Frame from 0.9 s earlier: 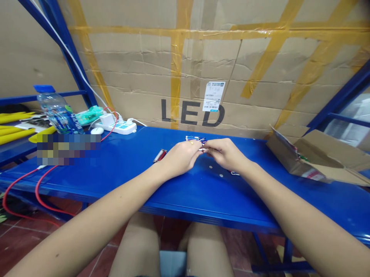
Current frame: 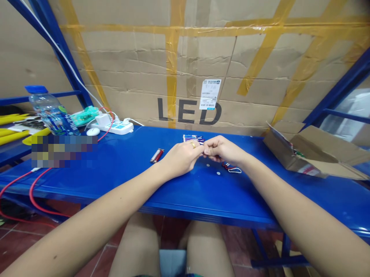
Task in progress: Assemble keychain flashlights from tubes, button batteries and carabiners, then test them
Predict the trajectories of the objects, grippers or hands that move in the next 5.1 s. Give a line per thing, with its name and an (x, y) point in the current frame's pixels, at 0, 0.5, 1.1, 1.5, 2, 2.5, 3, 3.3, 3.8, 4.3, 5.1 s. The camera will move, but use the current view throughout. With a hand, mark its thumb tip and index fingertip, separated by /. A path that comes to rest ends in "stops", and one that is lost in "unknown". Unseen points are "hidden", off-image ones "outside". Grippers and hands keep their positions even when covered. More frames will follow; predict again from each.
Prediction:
red flashlight tube: (198, 148) (197, 147) (195, 149) (185, 142) (186, 143) (189, 144) (192, 144) (191, 144) (189, 142) (192, 140) (196, 142)
red carabiner with end cap: (227, 166) (227, 166) (227, 166) (227, 166) (228, 163) (209, 155) (202, 154) (206, 150) (200, 149) (199, 145) (202, 139)
left hand: (200, 153)/(201, 155) (200, 148)/(199, 152) (199, 150)/(198, 157) (189, 134)/(192, 139) (191, 133)/(193, 141) (195, 137)/(194, 145) (195, 137)/(195, 144) (195, 136)/(196, 142) (198, 145)/(195, 147) (195, 144)/(192, 146) (200, 143)/(199, 149)
right hand: (204, 155)/(209, 155) (204, 148)/(206, 154) (204, 148)/(202, 155) (205, 140)/(203, 142) (229, 157)/(226, 158) (207, 149)/(211, 152) (205, 159)/(208, 161) (205, 151)/(206, 149) (197, 149)/(198, 152) (195, 145)/(199, 149) (205, 138)/(206, 143)

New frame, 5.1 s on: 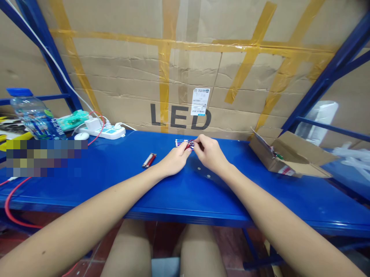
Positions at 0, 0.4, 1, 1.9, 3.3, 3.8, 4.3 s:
red flashlight tube: (187, 147) (185, 147) (187, 148) (190, 150) (197, 145) stops
red carabiner with end cap: (193, 144) (192, 144) (193, 154) (198, 159) hidden hidden hidden
left hand: (192, 148)/(191, 153) (189, 148)/(190, 151) (186, 148)/(187, 145) (188, 150)/(189, 146) (163, 115)/(181, 128) stops
right hand: (196, 143)/(197, 147) (195, 144)/(196, 149) (189, 148)/(189, 154) (191, 147)/(188, 153) (197, 146)/(206, 146) (198, 146)/(205, 147) (199, 144)/(202, 146)

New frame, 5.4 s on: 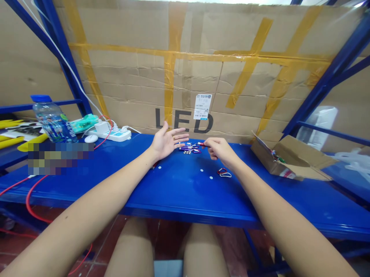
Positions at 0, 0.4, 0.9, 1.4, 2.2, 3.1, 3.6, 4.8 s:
red flashlight tube: (202, 144) (200, 146) (199, 147) (194, 148) (186, 139) stops
red flashlight tube: (155, 164) (155, 164) (155, 164) (155, 164) (155, 164) (155, 164) (155, 164) (163, 153)
left hand: (167, 120)/(186, 129) (167, 120)/(186, 129) (177, 124)/(188, 132) (195, 147)/(195, 146) (181, 139)/(185, 138) (181, 138)/(185, 140) (160, 146)/(163, 148) (163, 154)/(164, 156)
right hand: (203, 144)/(210, 147) (203, 145)/(208, 149) (202, 146)/(207, 151) (196, 150)/(197, 151) (195, 139)/(190, 140) (198, 141)/(190, 137) (177, 154)/(169, 153) (166, 166)/(168, 168)

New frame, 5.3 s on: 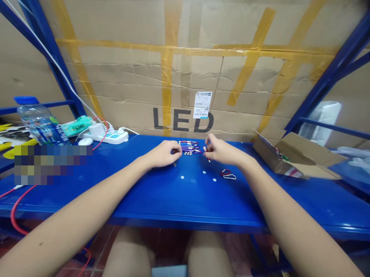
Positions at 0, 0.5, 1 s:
left hand: (180, 155)/(181, 157) (189, 157)/(192, 157) (189, 160)/(195, 163)
right hand: (206, 154)/(203, 146) (202, 157)/(200, 155) (202, 159)/(201, 157)

